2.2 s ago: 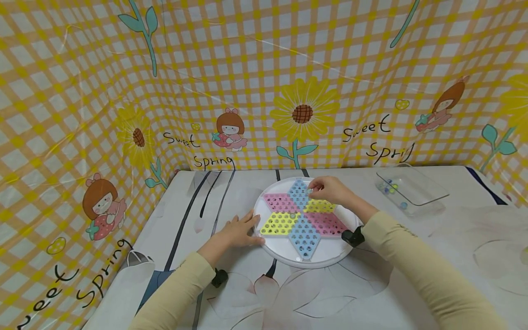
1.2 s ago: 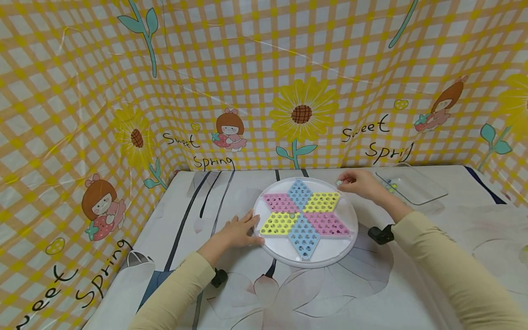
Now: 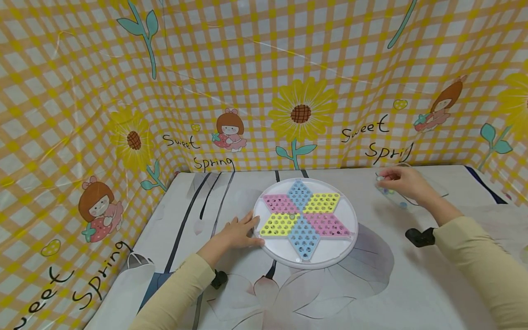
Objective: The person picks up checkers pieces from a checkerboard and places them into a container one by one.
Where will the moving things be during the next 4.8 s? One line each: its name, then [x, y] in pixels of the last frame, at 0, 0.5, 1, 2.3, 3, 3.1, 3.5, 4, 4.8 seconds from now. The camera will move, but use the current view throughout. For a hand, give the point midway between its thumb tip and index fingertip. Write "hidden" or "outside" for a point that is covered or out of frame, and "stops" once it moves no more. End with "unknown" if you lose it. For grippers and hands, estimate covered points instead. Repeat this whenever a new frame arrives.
pale glass marble: [380, 179] [396, 178] [402, 181] hidden hidden hidden hidden hidden hidden
right hand: [389, 179] [406, 179] [413, 180] [391, 173] [344, 181] [336, 183] [320, 190] [309, 197] [304, 210]

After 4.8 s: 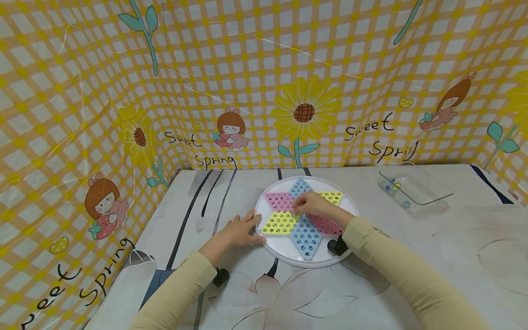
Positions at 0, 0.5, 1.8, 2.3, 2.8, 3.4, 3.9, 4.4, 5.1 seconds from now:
pale glass marble: [295, 214] [295, 215] [297, 205] [304, 200] [317, 194] [339, 186] [360, 183] [379, 181] [398, 179]
right hand: [307, 209] [307, 215] [310, 207] [317, 201] [329, 196] [350, 188] [370, 183] [388, 180] [406, 178]

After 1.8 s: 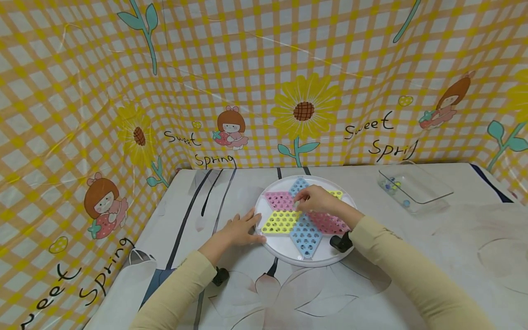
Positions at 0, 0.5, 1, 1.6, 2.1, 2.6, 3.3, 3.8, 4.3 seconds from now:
pale glass marble: [297, 204] [304, 199] [317, 193] [339, 185] [360, 181] [379, 179] [398, 177] [404, 178] [408, 180]
right hand: [310, 205] [317, 200] [329, 195] [350, 187] [370, 182] [388, 179] [406, 176] [414, 177] [418, 180]

